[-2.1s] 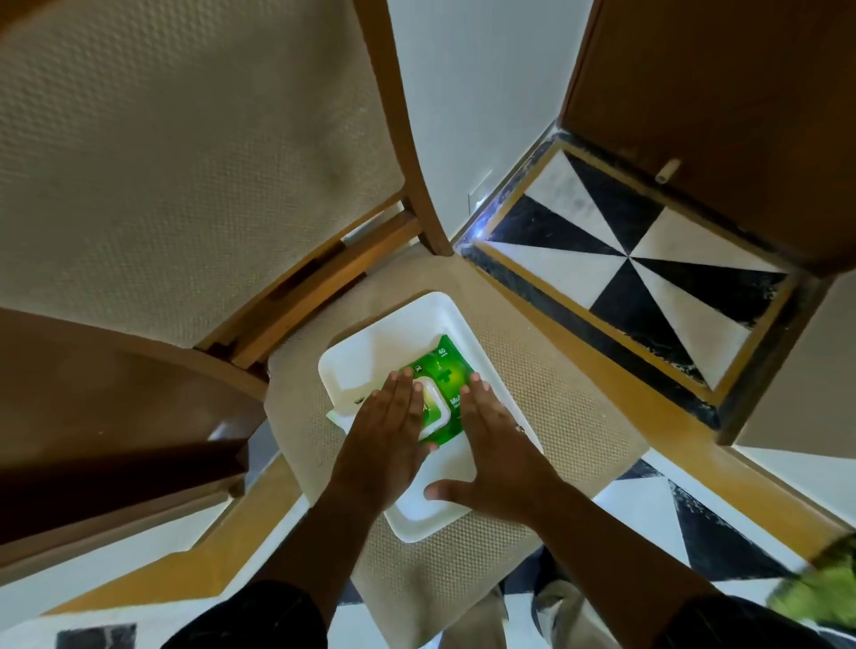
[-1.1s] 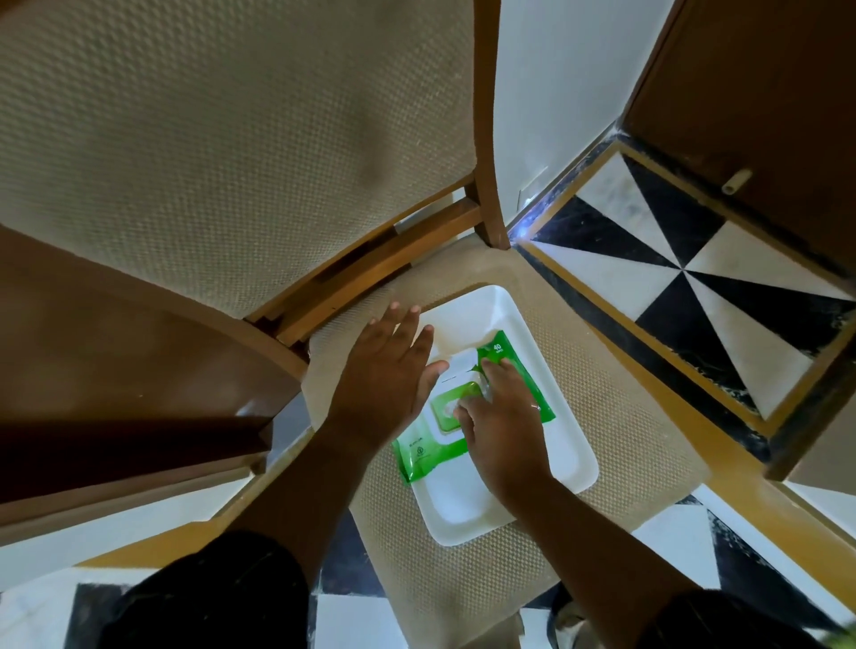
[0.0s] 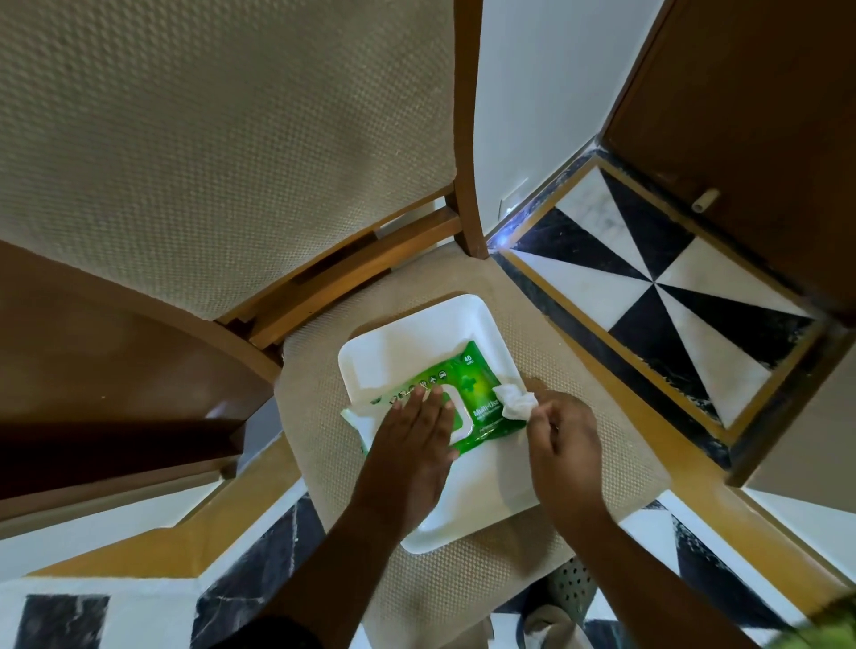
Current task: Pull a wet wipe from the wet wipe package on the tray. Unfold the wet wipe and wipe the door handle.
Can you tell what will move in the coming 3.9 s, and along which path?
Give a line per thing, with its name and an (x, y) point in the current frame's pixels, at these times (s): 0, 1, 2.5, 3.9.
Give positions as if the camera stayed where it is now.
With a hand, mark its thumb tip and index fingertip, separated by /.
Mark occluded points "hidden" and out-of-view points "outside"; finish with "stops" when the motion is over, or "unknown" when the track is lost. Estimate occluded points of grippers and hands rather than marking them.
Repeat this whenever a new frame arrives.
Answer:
green wet wipe package: (435, 411) (472, 495) hidden hidden
white wet wipe: (516, 403) (701, 258) hidden hidden
left hand: (449, 450)/(441, 404) (584, 230)/(611, 222) unknown
right hand: (540, 410)/(536, 424) (850, 329)/(848, 370) unknown

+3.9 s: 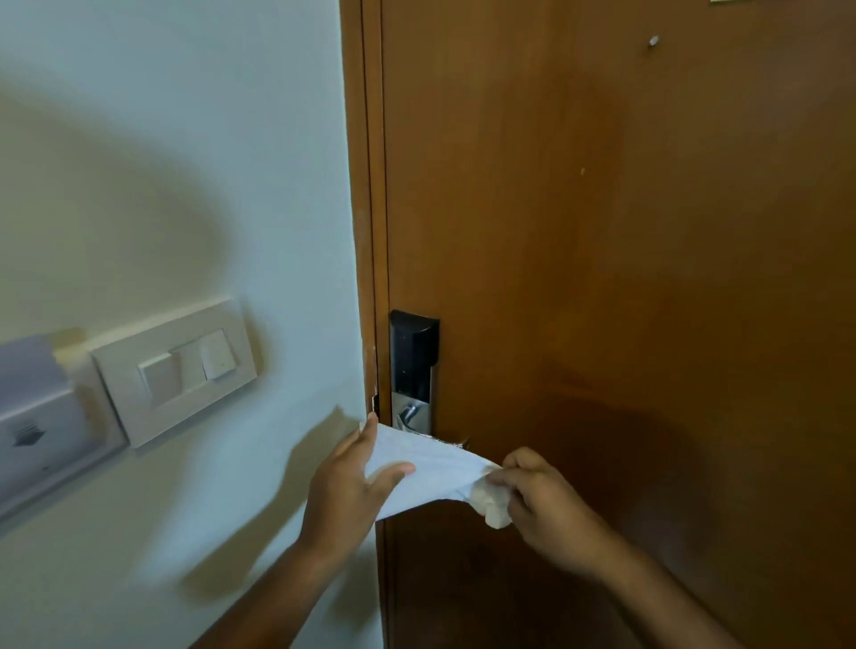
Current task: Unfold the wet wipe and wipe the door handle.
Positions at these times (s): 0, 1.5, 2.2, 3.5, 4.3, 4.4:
white wet wipe: (435, 472) (436, 443) stops
left hand: (410, 461)/(373, 411) (427, 340)/(407, 289) (458, 298)/(428, 237) (471, 264)/(436, 203) stops
right hand: (503, 490)/(482, 476) (399, 421)/(405, 429) (398, 421)/(409, 428) (404, 442)/(410, 422) (401, 425)/(409, 428) (404, 431)/(412, 425)

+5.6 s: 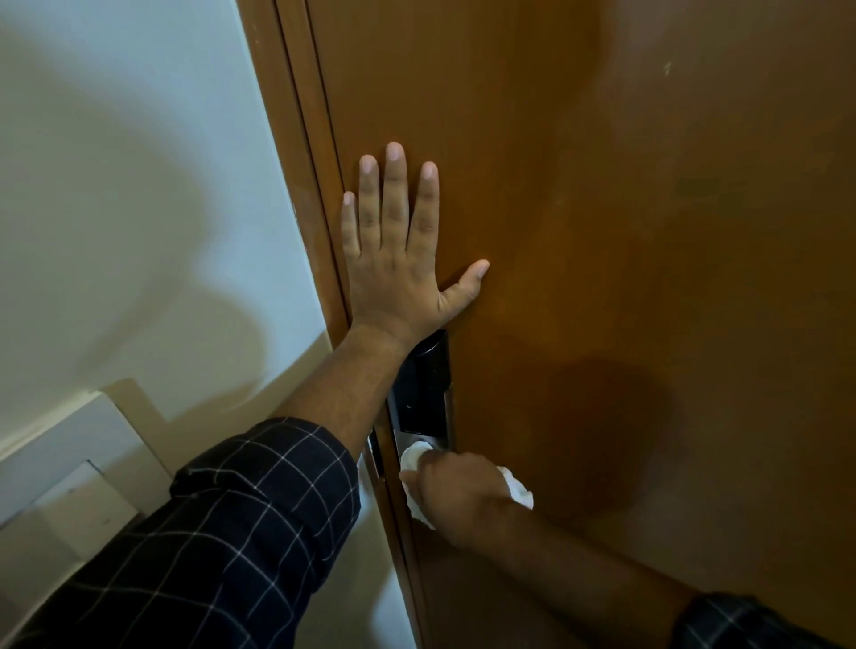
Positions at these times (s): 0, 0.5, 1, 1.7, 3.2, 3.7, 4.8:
white wet wipe: (457, 480) (442, 487) (460, 486) (459, 483) (461, 486) (461, 481) (470, 510)
right hand: (421, 476)/(434, 475) (450, 492)/(468, 491) (413, 492)/(422, 469) (421, 481)/(410, 428) (420, 487)/(408, 431) (422, 489)/(410, 436) (479, 497)/(498, 496)

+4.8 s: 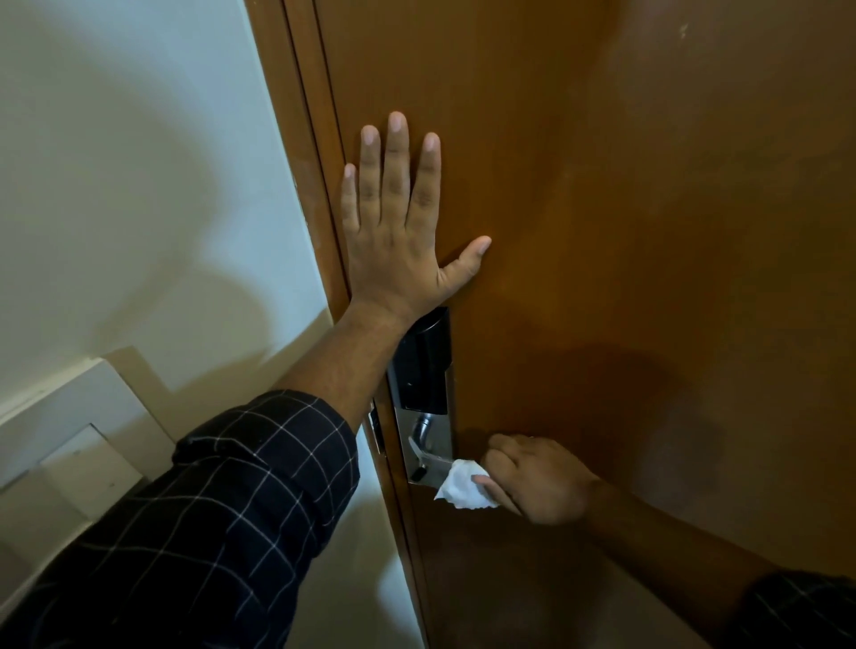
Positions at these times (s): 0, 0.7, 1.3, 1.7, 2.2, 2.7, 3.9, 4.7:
white wet wipe: (468, 486) (467, 481) (482, 528) (516, 536) (533, 473) (539, 533) (439, 480) (419, 463)
right hand: (477, 474)/(496, 473) (478, 479)/(468, 447) (505, 486)/(490, 465) (539, 477)/(517, 456) (546, 495)/(526, 441) (523, 480)/(512, 468) (475, 508)/(443, 451) (429, 476)/(421, 424)

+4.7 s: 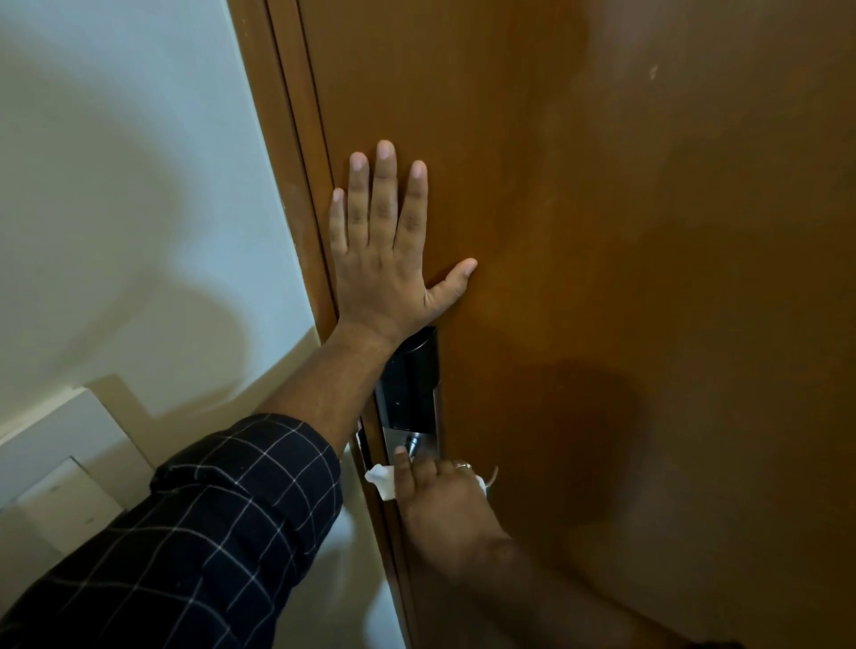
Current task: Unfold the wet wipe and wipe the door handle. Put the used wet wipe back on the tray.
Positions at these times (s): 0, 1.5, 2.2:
white wet wipe: (408, 483) outside hidden
left hand: (464, 244)/(407, 160) outside unknown
right hand: (418, 496)/(409, 443) outside unknown

